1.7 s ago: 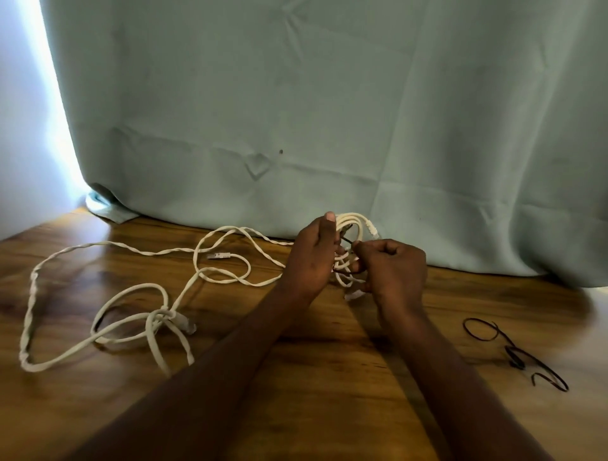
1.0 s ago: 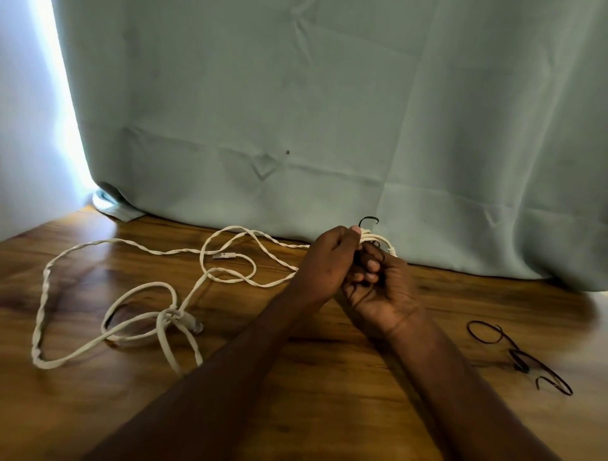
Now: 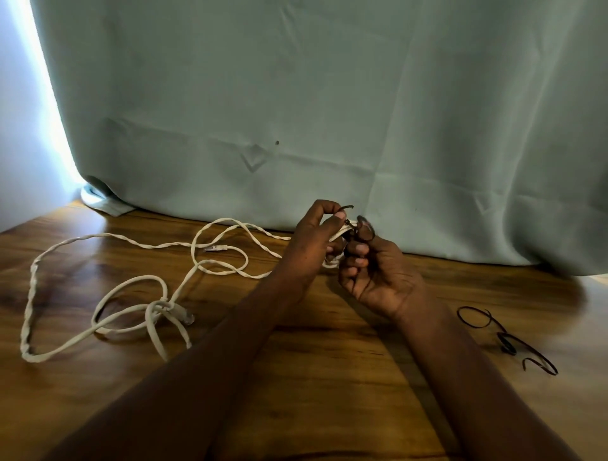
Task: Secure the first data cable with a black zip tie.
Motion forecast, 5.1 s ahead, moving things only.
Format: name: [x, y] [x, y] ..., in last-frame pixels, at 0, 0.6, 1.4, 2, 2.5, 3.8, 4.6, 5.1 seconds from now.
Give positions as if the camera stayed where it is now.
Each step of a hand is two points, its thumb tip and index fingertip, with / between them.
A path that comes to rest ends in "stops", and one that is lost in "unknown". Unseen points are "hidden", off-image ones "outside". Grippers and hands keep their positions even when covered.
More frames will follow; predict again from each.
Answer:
coiled white data cable: [342, 240] [340, 254] [341, 258] [338, 255] [346, 253] [355, 244] [337, 252] [326, 242]
black zip tie: [359, 219] [343, 212] [363, 254] [343, 246] [350, 242] [346, 223] [319, 212] [318, 222]
left hand: [342, 214]/[345, 216] [329, 210]/[326, 218] [332, 215]/[329, 220] [324, 216]/[329, 226] [333, 216]/[337, 232] [344, 217]/[337, 230] [316, 212]/[329, 216] [301, 204]/[308, 203]
right hand: [357, 222]/[351, 234] [360, 211]/[347, 220] [365, 222]/[362, 219] [363, 227]/[364, 229] [361, 231]/[367, 237] [348, 252]/[345, 241] [332, 233]/[330, 224] [364, 222]/[363, 218]

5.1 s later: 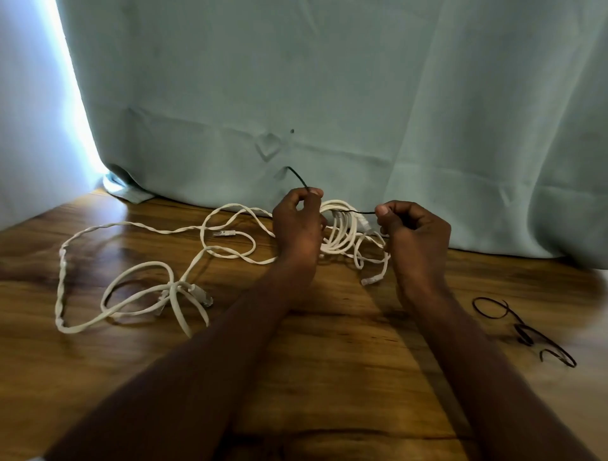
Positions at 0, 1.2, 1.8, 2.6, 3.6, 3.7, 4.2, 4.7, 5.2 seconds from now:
coiled white data cable: [340, 230] [356, 262] [365, 270] [363, 272] [363, 271] [362, 271] [361, 273] [348, 260] [339, 255]
black zip tie: [333, 210] [368, 243] [373, 229] [370, 230] [375, 257] [374, 256] [380, 221] [357, 236] [335, 229]
left hand: [316, 192]/[323, 191] [345, 205]/[356, 204] [368, 218]/[376, 217] [365, 218]/[371, 220] [367, 211]/[369, 220] [365, 210]/[366, 221] [371, 219]/[374, 228] [349, 203]/[350, 226] [321, 187]/[332, 215]
right hand: [380, 210]/[378, 206] [388, 216]/[388, 202] [394, 209]/[389, 205] [386, 213]/[384, 208] [379, 217]/[376, 208] [380, 216]/[373, 213] [429, 194]/[432, 195] [364, 224]/[366, 218] [339, 233]/[349, 233]

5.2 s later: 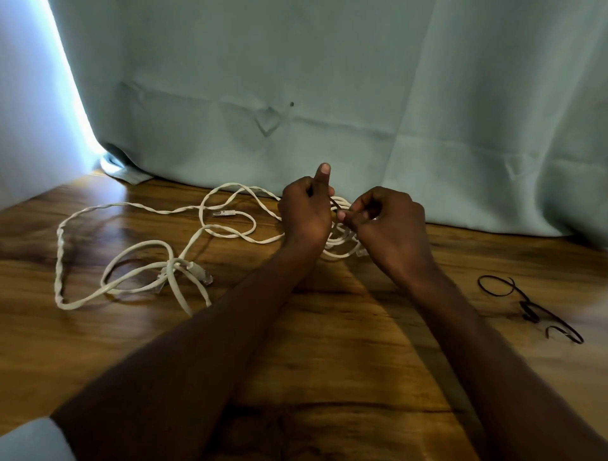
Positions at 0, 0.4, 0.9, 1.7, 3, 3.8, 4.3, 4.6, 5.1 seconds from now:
coiled white data cable: [341, 233] [327, 218] [338, 212] [351, 211] [345, 213] [349, 199] [327, 197] [347, 207] [341, 199]
black zip tie: [337, 206] [322, 190] [340, 192] [355, 194] [360, 202] [348, 194] [318, 207] [340, 212] [330, 203]
left hand: [322, 162]/[334, 192] [289, 150]/[312, 184] [314, 147]/[326, 191] [354, 170]/[351, 193] [353, 184]/[353, 187] [337, 189]/[340, 190] [311, 181]/[309, 177] [339, 183]/[343, 182] [329, 179]/[320, 171]
right hand: [341, 210]/[352, 210] [340, 206]/[328, 197] [364, 193]/[373, 184] [364, 194]/[358, 213] [371, 188]/[354, 207] [363, 195]/[365, 190] [325, 224]/[320, 222] [358, 235]/[351, 244] [335, 216]/[336, 245]

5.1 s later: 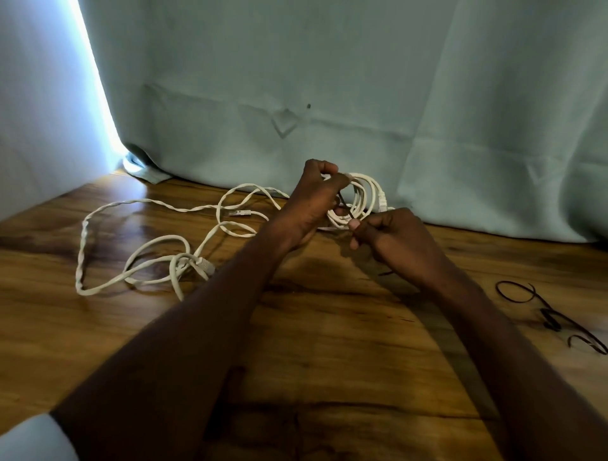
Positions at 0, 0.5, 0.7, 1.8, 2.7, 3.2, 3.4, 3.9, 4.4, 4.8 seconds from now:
coiled white data cable: [356, 201] [354, 203] [350, 208] [396, 216] [357, 212] [379, 234] [394, 244] [386, 220] [370, 222] [362, 224]
black zip tie: [345, 204] [344, 206] [351, 197] [388, 188] [361, 193] [392, 198] [398, 210] [382, 192] [374, 197] [365, 205]
left hand: [345, 180]/[336, 173] [340, 181]/[333, 174] [335, 179]/[335, 180] [397, 194]/[395, 188] [347, 178]/[362, 183] [377, 202]/[380, 206] [402, 220]/[400, 206] [380, 197]/[388, 188] [375, 187]/[368, 187] [368, 181]/[372, 194]
right hand: [350, 217]/[350, 247] [349, 219]/[355, 250] [367, 197]/[369, 227] [399, 219]/[401, 230] [377, 199]/[369, 202] [415, 185]/[407, 188] [424, 194]/[413, 190] [401, 191]/[379, 207] [388, 188]/[377, 201] [388, 209]/[386, 175]

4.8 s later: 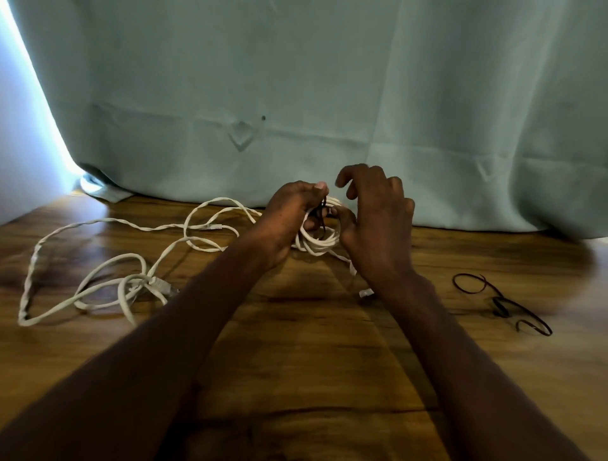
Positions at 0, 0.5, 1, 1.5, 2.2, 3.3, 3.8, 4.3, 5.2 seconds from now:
coiled white data cable: [321, 230] [319, 238] [344, 237] [344, 229] [320, 237] [322, 234] [336, 230] [344, 229] [337, 229]
black zip tie: [322, 211] [315, 213] [342, 197] [337, 201] [325, 215] [322, 205] [333, 200] [339, 200] [325, 207]
left hand: [323, 188]/[328, 200] [320, 190]/[325, 208] [343, 213]/[336, 197] [338, 206]/[336, 190] [325, 210]/[330, 211] [320, 203]/[326, 209] [328, 202]/[333, 204] [335, 207]/[338, 201] [322, 205]/[325, 203]
right hand: [344, 214]/[338, 181] [325, 210]/[322, 203] [346, 201]/[342, 204] [352, 189]/[340, 202] [332, 213]/[334, 203] [341, 204]/[334, 200] [341, 194]/[342, 195] [360, 203]/[356, 182] [339, 214]/[337, 194]

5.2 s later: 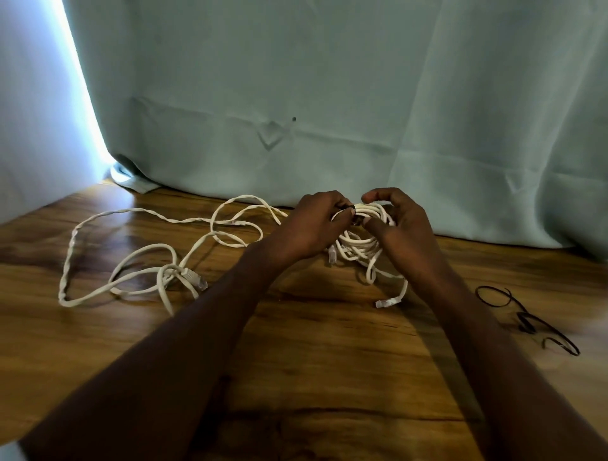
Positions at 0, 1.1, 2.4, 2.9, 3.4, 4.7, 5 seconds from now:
black zip tie: [351, 210] [363, 204] [365, 211] [362, 215] [358, 214] [361, 210] [362, 210]
left hand: [348, 208]/[350, 207] [354, 212]/[358, 212] stops
right hand: [365, 218]/[365, 198] [375, 201]/[377, 196] [377, 206]/[375, 204] [375, 210]/[367, 205] [368, 213]/[358, 197] stops

